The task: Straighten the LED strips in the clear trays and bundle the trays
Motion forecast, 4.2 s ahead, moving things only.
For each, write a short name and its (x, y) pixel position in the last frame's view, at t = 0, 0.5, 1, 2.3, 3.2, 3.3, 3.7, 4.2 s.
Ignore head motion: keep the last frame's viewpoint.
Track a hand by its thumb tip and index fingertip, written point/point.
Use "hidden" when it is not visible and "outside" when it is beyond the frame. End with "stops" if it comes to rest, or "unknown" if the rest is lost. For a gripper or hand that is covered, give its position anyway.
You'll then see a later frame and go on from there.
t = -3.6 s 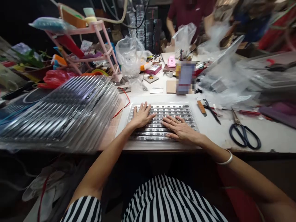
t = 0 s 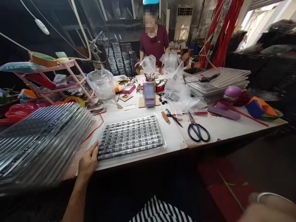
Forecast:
clear ribbed plastic tray (first): (131, 136) (131, 136) (131, 136) (142, 134) outside outside (28, 139) (28, 139)
brown-handled blade: (166, 117) (166, 117) (172, 110) (174, 114) stops
left hand: (97, 147)/(97, 142) (97, 146)/(96, 143) (98, 148)/(98, 143) (101, 148)/(104, 142) (25, 147)/(50, 139) (27, 148)/(49, 140) (86, 137)/(91, 133) (122, 125)/(121, 127)

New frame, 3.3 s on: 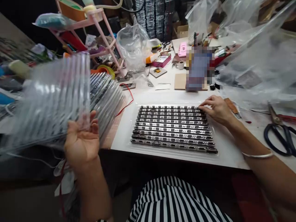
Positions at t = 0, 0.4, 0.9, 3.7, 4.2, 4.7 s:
clear ribbed plastic tray (first): (53, 102) (75, 101) stops
left hand: (69, 121)/(86, 115) (120, 120)/(124, 114) (154, 108)/(153, 109) (132, 138)/(134, 137) (136, 138)/(139, 140) (141, 135)/(142, 136)
right hand: (199, 106)/(200, 107) (198, 104)/(199, 106) (221, 100)/(219, 103) unknown

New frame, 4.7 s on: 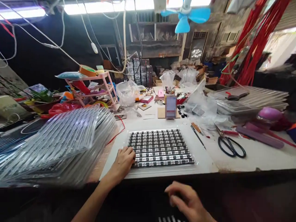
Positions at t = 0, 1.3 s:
left hand: (133, 158)/(134, 160) (130, 158)/(128, 150)

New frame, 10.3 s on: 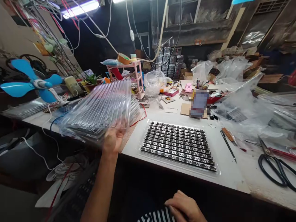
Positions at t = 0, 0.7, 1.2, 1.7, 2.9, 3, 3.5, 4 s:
clear ribbed plastic tray (first): (102, 108) (178, 139) (179, 140) (176, 138) (184, 148) (182, 149) (183, 147) (180, 142)
clear ribbed plastic tray (second): (177, 145) (177, 145) (177, 145) (173, 142) (183, 144) (182, 145) (180, 145) (134, 106)
set of black LED strips: (177, 144) (177, 144) (177, 144) (173, 140) (183, 145) (182, 146) (183, 144) (181, 141)
left hand: (122, 124)/(122, 119) (141, 132)/(142, 130) (149, 133)/(148, 127) (150, 134)/(149, 128) (154, 124)/(149, 132) (156, 125)/(150, 132) (148, 139)/(148, 136) (152, 136)/(154, 134)
right hand: (173, 208)/(166, 209) (220, 146)/(215, 140) (216, 144)/(213, 139) (211, 146)/(205, 136) (215, 141)/(218, 153) (213, 143)/(217, 154) (217, 158)/(213, 149) (212, 150)/(209, 143)

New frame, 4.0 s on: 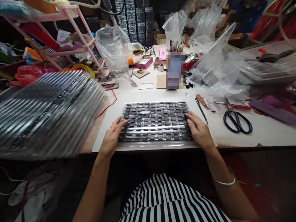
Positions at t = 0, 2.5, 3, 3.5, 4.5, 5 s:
red-handled pliers: hidden (209, 104) (203, 97) (191, 97) stops
right hand: (188, 120)/(185, 113) (208, 105)/(208, 106) (208, 94)/(207, 98) (197, 101)/(196, 102) (196, 122)/(193, 118) (202, 117)/(202, 113)

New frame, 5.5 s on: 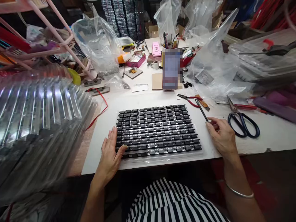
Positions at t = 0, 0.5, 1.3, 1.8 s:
left hand: (124, 143)/(115, 127) (114, 123)/(113, 114) (132, 120)/(123, 108) (130, 117)/(124, 107)

